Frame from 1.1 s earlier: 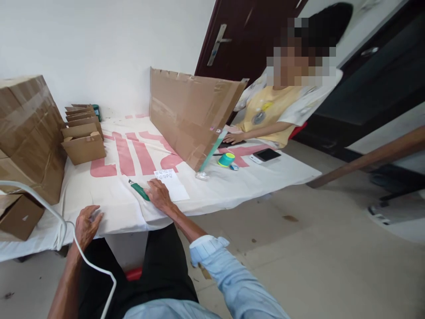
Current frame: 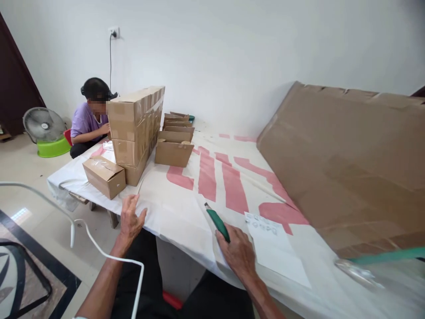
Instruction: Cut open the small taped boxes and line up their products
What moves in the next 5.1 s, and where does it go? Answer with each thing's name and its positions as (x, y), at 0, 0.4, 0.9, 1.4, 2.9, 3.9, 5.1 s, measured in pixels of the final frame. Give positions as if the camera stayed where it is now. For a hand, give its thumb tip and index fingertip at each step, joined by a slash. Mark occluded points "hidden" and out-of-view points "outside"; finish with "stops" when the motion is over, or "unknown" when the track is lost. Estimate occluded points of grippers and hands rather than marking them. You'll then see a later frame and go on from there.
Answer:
green utility knife: (218, 222) (217, 222) (218, 222) (217, 216) hidden (219, 237) (219, 237)
small taped cardboard box: (104, 176) (104, 176) (116, 183) (132, 187) (195, 217) (189, 217) (193, 211)
left hand: (143, 208)/(141, 194) (113, 183)/(105, 173) (114, 181)/(106, 174) (124, 181)/(112, 177) (170, 234)/(163, 197) (184, 236)/(177, 194) (180, 234)/(173, 193)
right hand: (218, 231)/(220, 224) (219, 231)/(219, 224) (219, 230)/(219, 222) (220, 226)/(219, 218) (224, 236)/(221, 232) (179, 201)/(181, 206) (219, 178)/(220, 184)

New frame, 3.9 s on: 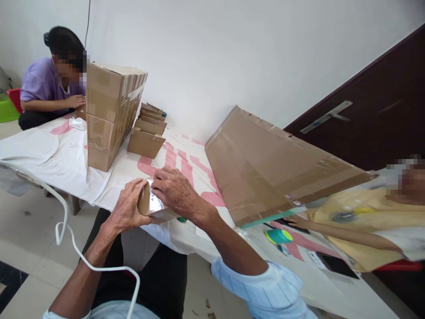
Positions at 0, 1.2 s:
right hand: (152, 188)/(153, 192) (194, 168)/(194, 173)

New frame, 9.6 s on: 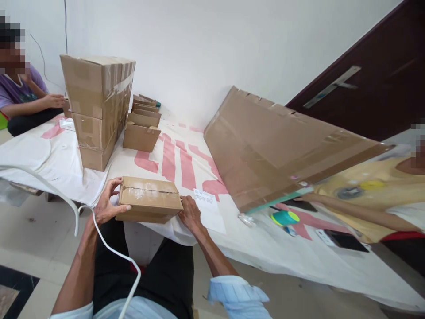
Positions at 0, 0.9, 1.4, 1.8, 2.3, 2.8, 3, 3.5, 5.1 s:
green utility knife: (179, 199) (160, 186) (153, 185) (148, 183) (180, 188) (191, 193) (183, 196) hidden (190, 196)
left hand: (130, 207)/(122, 184) (131, 211)/(127, 186) (132, 212)/(128, 186) (131, 209)/(127, 184) (129, 209)/(127, 184) (128, 208)/(126, 175) (128, 208)/(126, 175) (129, 209)/(124, 175) (127, 210)/(118, 175)
right hand: (180, 207)/(177, 202) (160, 187)/(158, 190) (153, 186)/(152, 189) (149, 183)/(155, 186) (179, 187)/(184, 189) (190, 192)/(189, 194) (182, 195)/(180, 195) (161, 189)/(158, 192) (170, 210)/(165, 210)

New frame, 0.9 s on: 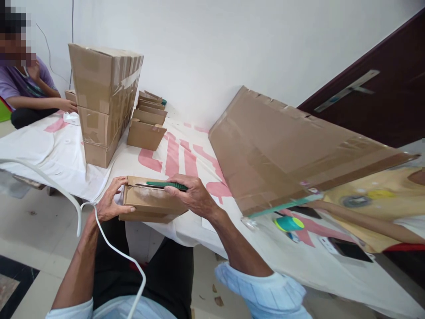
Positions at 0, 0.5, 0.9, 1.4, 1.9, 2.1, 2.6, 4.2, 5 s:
green utility knife: (166, 185) (159, 184) (153, 182) (185, 188) (195, 193) (186, 196) hidden (195, 201) (195, 201)
left hand: (134, 209)/(131, 184) (135, 210)/(132, 183) (134, 207)/(131, 182) (133, 207)/(131, 181) (132, 206)/(131, 173) (132, 206)/(130, 173) (132, 207)/(128, 172) (131, 208)/(121, 171) (131, 215)/(123, 177)
right hand: (166, 187)/(164, 189) (158, 185)/(157, 188) (155, 182)/(160, 185) (185, 187)/(189, 190) (194, 193)/(193, 194) (185, 194)/(183, 195) (166, 189)/(162, 191) (174, 210)/(170, 210) unknown

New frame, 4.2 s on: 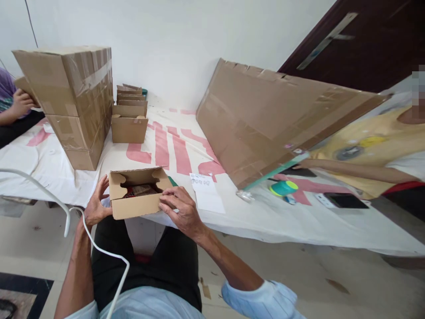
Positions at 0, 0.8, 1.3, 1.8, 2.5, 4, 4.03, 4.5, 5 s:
small taped cardboard box: (138, 193) (142, 192) (138, 195) (145, 198) (147, 199) (148, 189) stops
red snack packet: (139, 190) (139, 190) (139, 190) (139, 190) (139, 193) (156, 154) (158, 153) (149, 152) (139, 140)
left hand: (121, 208)/(107, 174) (123, 215)/(111, 179) (123, 215)/(111, 180) (126, 217)/(115, 183) (128, 217)/(118, 182) (122, 207)/(115, 177) (119, 203)/(114, 176) (133, 159)/(127, 143) (127, 139)/(123, 144)

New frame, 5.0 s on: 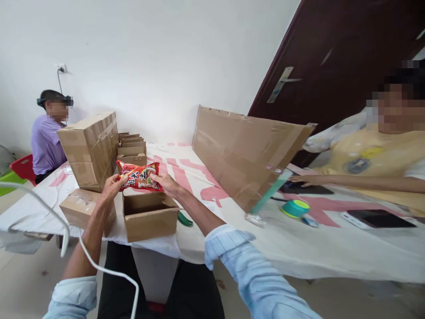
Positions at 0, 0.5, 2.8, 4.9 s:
green utility knife: (184, 219) (184, 219) (184, 219) (179, 210)
small taped cardboard box: (150, 217) (150, 217) (149, 204) (136, 169)
left hand: (131, 175)/(129, 179) (132, 173)/(126, 176) (138, 211)/(127, 199) (154, 185)/(150, 180)
right hand: (146, 175)/(151, 181) (147, 172)/(151, 177) (166, 188)/(165, 188) (182, 216)/(179, 210)

